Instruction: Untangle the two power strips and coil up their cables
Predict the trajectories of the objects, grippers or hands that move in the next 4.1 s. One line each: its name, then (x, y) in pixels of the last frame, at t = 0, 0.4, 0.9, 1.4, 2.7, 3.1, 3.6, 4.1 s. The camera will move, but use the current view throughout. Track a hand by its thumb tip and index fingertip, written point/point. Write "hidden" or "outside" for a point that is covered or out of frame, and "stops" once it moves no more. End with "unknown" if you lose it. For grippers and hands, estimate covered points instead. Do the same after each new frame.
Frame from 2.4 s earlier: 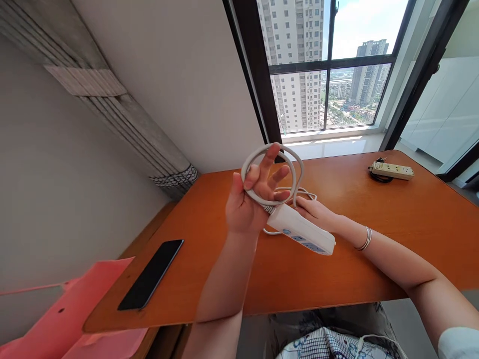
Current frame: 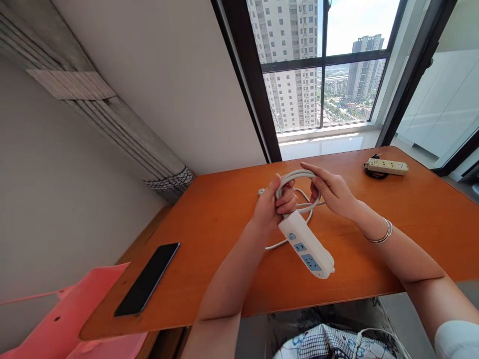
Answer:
white power strip with blue sockets and grey cable: (305, 243) (305, 244) (306, 234) (304, 229) (308, 232) (310, 232) (309, 225) (301, 224)
left hand: (285, 167)/(290, 188) (282, 165)/(291, 188) (282, 170)/(291, 189) (282, 169)/(291, 186) (299, 179)/(295, 205) (278, 168)/(277, 198) (278, 167)/(275, 201) (227, 160)/(248, 194)
right hand: (312, 178)/(296, 164) (307, 189)/(295, 162) (303, 189)/(300, 156) (309, 181)/(303, 163) (312, 174)/(310, 183) (321, 173)/(306, 180) (313, 166)/(302, 179) (297, 212)/(290, 213)

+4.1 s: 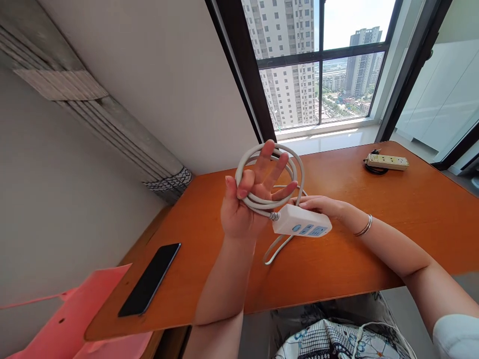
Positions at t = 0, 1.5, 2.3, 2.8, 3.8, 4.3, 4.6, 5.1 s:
white power strip with blue sockets and grey cable: (301, 221) (267, 211) (299, 243) (296, 240) (298, 241) (297, 236) stops
left hand: (224, 159)/(247, 193) (270, 175)/(277, 173) (286, 171)/(287, 202) (288, 174)/(290, 200) (291, 171)/(293, 200) (271, 164)/(277, 193) (274, 164)/(286, 194) (280, 163)/(289, 196)
right hand: (296, 210)/(290, 211) (304, 205)/(296, 202) (309, 172)/(293, 171) (310, 168)/(307, 184) (317, 156)/(313, 177) (311, 167)/(296, 175) (314, 167)/(302, 176) (311, 169)/(305, 180)

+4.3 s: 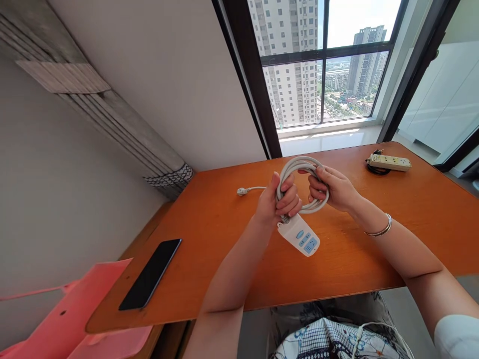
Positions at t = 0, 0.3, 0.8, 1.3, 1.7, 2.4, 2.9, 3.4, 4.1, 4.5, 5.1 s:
white power strip with blue sockets and grey cable: (299, 234) (299, 234) (301, 232) (302, 235) (297, 226) (251, 201) (262, 205) (269, 207) (289, 238) (291, 224) (280, 203)
left hand: (273, 162)/(280, 191) (277, 161)/(288, 192) (283, 161)/(291, 194) (284, 165)/(285, 197) (252, 161)/(273, 192) (134, 166)/(197, 189) (193, 152)/(225, 177) (264, 166)/(268, 180) (297, 192)/(295, 207) (231, 158)/(252, 187) (278, 185)/(284, 190)
right hand: (314, 165)/(298, 173) (318, 165)/(305, 175) (314, 168)/(307, 178) (314, 169)/(306, 181) (309, 174)/(289, 181) (310, 181)/(308, 170) (305, 200)/(300, 201) (298, 223)/(291, 224) (312, 177)/(303, 175) (300, 191)/(290, 174) (296, 221)/(284, 189)

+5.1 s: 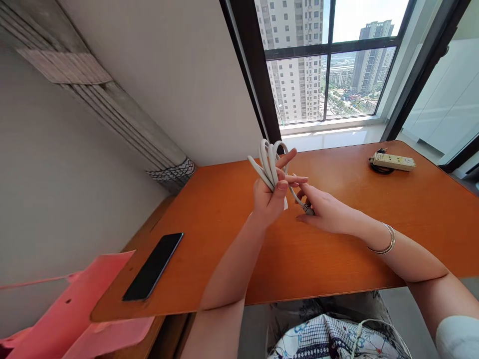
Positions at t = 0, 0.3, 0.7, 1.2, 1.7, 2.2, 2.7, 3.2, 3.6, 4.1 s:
white power strip with blue sockets and grey cable: (283, 199) (284, 204) (288, 210) (294, 227) (297, 240) (293, 234) (294, 225) (295, 202) (296, 184) (310, 175)
left hand: (281, 181)/(287, 187) (284, 190)/(287, 190) (288, 184)/(295, 193) (297, 227)/(302, 199) (258, 166)/(283, 186) (262, 153)/(302, 166) (306, 174)/(305, 174) (266, 158)/(264, 158) (272, 156)/(268, 158) (296, 167)/(298, 170)
right hand: (297, 218)/(287, 186) (296, 205)/(289, 183) (293, 207)/(298, 169) (296, 205)/(295, 163) (317, 163)/(303, 174) (316, 155)/(312, 174) (319, 157)/(313, 173) (304, 183)/(292, 196) (307, 192)/(305, 173) (315, 167)/(310, 165)

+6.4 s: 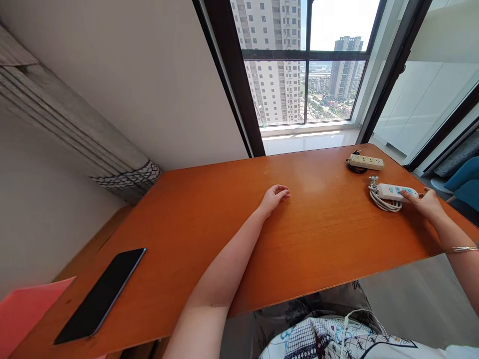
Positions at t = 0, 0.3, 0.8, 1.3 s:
left hand: (290, 189)/(286, 190) (290, 190)/(286, 190) (290, 191)/(286, 190) (282, 185)/(281, 186)
right hand: (401, 191)/(418, 189) (397, 190)/(413, 185) (373, 188)/(378, 177) (290, 216)/(285, 204)

